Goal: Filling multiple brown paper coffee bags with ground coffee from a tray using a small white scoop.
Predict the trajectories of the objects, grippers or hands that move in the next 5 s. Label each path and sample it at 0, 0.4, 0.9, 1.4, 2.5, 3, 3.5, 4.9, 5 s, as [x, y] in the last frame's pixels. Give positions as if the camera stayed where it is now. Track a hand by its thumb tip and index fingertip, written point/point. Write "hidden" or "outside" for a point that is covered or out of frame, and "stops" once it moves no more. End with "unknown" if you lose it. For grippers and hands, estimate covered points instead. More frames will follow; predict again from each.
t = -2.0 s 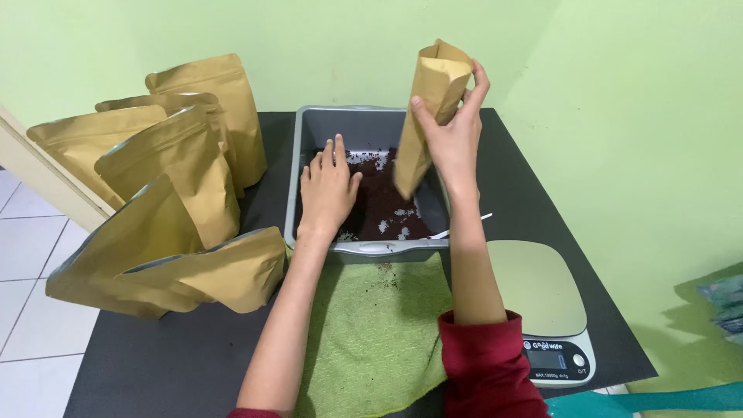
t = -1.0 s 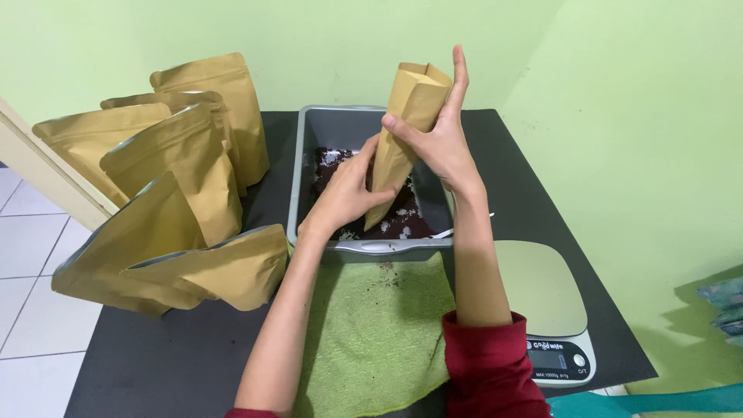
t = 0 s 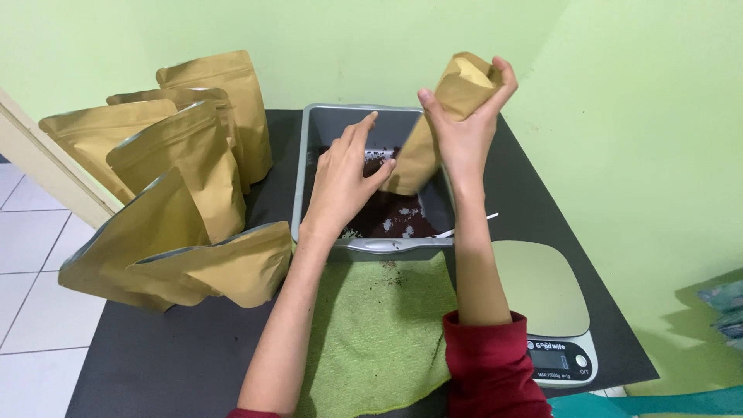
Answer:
brown paper coffee bag: [437, 125] [413, 121] [440, 128] [509, 135] [537, 145] stops
brown paper coffee bag: [232, 266] [232, 266] [232, 266] [232, 266] [413, 302] [403, 299] [433, 319] [394, 296] [398, 298]
left hand: [393, 161]/[375, 114] [381, 165]/[374, 101] [344, 124]/[413, 73] [262, 230]/[245, 192] [441, 253]/[412, 269] [419, 261]/[423, 266] [476, 218]/[517, 181] [431, 248]/[428, 252] [432, 250]/[427, 260]
right hand: [423, 88]/[492, 60] [551, 101]/[452, 88] [481, 148]/[492, 158] [512, 165]/[515, 159] [448, 279]/[447, 238] [449, 272]/[438, 259] [440, 172]/[436, 115] [436, 264]/[435, 239] [438, 265]/[435, 243]

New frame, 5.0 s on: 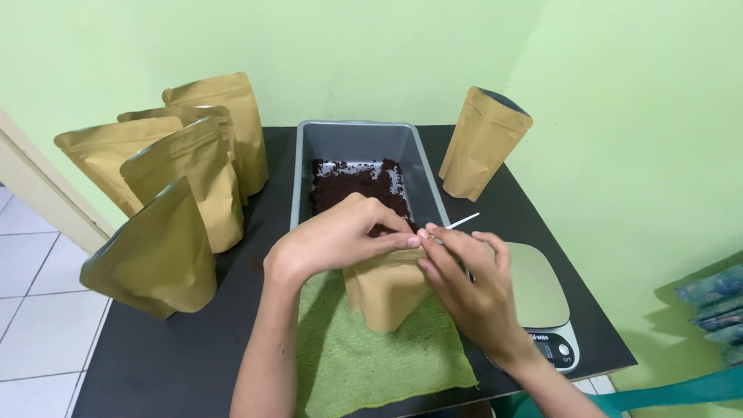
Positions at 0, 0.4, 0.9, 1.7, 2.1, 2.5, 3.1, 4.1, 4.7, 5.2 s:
brown paper coffee bag: [389, 287] [389, 288] [390, 293] [388, 296] [387, 295] [392, 237] [383, 182] [421, 127] [376, 113] [395, 76]
left hand: [418, 243]/[415, 254] [418, 255]/[418, 259] [410, 266]/[417, 265] [417, 257]/[385, 266] [400, 236]/[391, 256] [361, 216]/[411, 136] [391, 233]/[385, 124] [440, 181]/[402, 119] [375, 133]/[345, 109] [400, 158]/[289, 45]
right hand: [424, 258]/[421, 238] [422, 258]/[421, 251] [429, 269]/[423, 267] [434, 268]/[431, 277] [408, 300]/[411, 261] [426, 177]/[430, 185] [413, 99]/[409, 108] [420, 106]/[484, 36] [377, 110]/[334, 145] [458, 90]/[456, 89]

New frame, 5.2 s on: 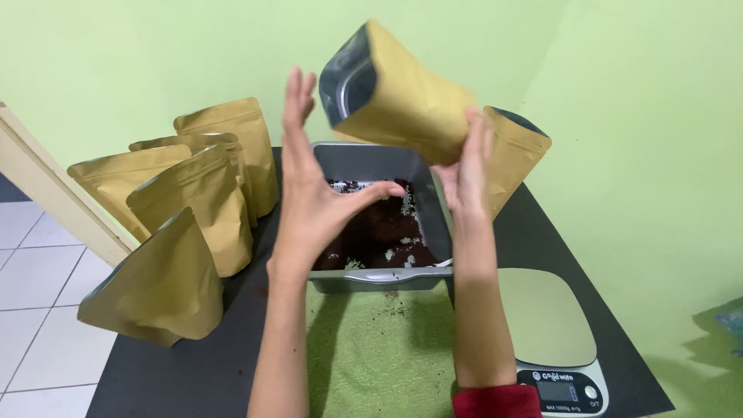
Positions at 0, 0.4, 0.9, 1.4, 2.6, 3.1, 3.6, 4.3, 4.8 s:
brown paper coffee bag: [404, 99] [426, 136] [401, 148] [384, 141] [420, 157] [412, 159] [413, 155] [340, 169] [406, 185]
left hand: [405, 189]/[288, 77] [380, 187]/[338, 117] [406, 204]/[361, 129] [379, 182]/[357, 123] [319, 212]/[306, 178] [309, 210]/[299, 174] [312, 211]/[300, 174] [368, 173]/[349, 115] [332, 170]/[426, 156]
right hand: [470, 113]/[468, 110] [464, 106]/[494, 87] [386, 135]/[409, 98] [392, 146]/[427, 76] [413, 113]/[469, 90] [428, 111]/[469, 101] [430, 108]/[476, 96] [478, 206]/[392, 164] [493, 164]/[497, 157]

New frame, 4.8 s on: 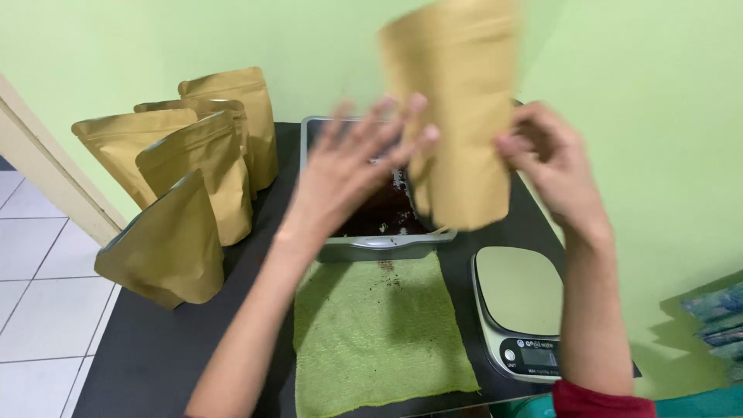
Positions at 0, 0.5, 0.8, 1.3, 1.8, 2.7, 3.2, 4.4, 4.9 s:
brown paper coffee bag: [459, 114] [521, 154] stops
brown paper coffee bag: [167, 246] [187, 240] [202, 213] [410, 241] [391, 254] [388, 268] [389, 270] [402, 194] [401, 180]
left hand: [339, 141]/[434, 130] [191, 205]/[149, 213] [167, 171]/[146, 191] [409, 201]/[411, 198] [403, 204]/[391, 237] [399, 217]/[405, 227] [403, 227]/[386, 237] [370, 238]/[419, 146] [437, 204]/[421, 102]
right hand: [495, 141]/[499, 134] [502, 186]/[504, 187] [513, 207]/[521, 199] [481, 186]/[460, 176] [428, 244]/[412, 213] [409, 236]/[405, 230] [417, 230]/[416, 239] [438, 111]/[433, 136] [451, 123]/[431, 125]

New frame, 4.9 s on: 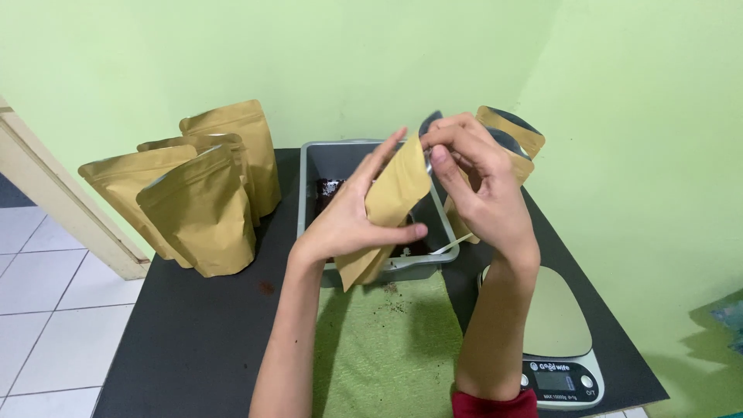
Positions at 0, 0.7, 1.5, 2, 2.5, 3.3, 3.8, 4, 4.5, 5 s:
brown paper coffee bag: [385, 209] [385, 184] [333, 139] [346, 112] [425, 148] [377, 128] [398, 128] [417, 131] [410, 141] [414, 140]
left hand: [427, 230]/[406, 128] [418, 196]/[397, 169] [343, 139]/[328, 127] [371, 144]/[272, 89] [394, 197]/[356, 118] [385, 175]/[352, 130] [399, 200]/[346, 118] [365, 165]/[338, 123] [362, 164]/[355, 137] [362, 176]/[357, 158]
right hand: [432, 150]/[415, 152] [459, 128]/[470, 90] [408, 123]/[389, 101] [390, 128]/[374, 132] [458, 113]/[493, 93] [371, 159]/[416, 78] [365, 159]/[427, 77] [388, 128]/[468, 78] [389, 123]/[459, 94] [380, 131]/[449, 89]

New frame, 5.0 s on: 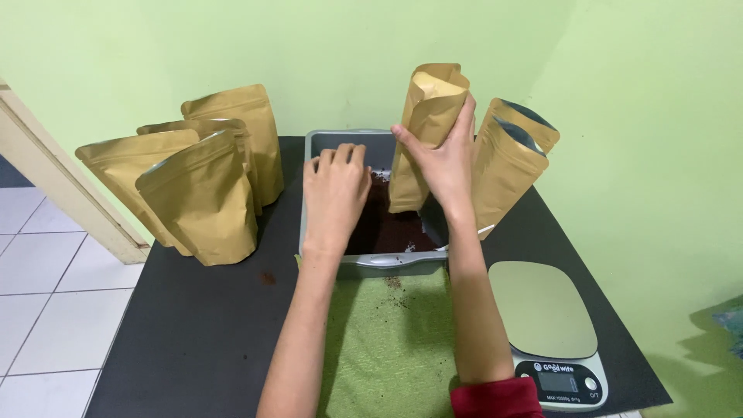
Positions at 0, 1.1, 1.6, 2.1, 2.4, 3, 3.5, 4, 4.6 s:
brown paper coffee bag: [425, 134] [422, 137] [428, 137] [437, 130] [411, 109] [448, 140] [590, 171] [552, 190] [552, 190]
brown paper coffee bag: [206, 200] [206, 200] [206, 200] [206, 200] [206, 200] [206, 200] [206, 200] [194, 206] [426, 316]
left hand: [368, 170]/[363, 150] [370, 176]/[366, 116] [373, 178]/[371, 116] [397, 170]/[372, 111] [401, 187]/[370, 105] [364, 127]/[389, 97] [183, 164]/[157, 150] [160, 165]/[159, 156] [411, 272]/[426, 287]
right hand: [390, 124]/[464, 81] [392, 123]/[459, 92] [410, 116]/[485, 106] [404, 118]/[482, 89] [373, 156]/[428, 94] [492, 167]/[499, 156] [585, 206]/[588, 210] [536, 238]/[537, 246] [467, 291]/[471, 238]

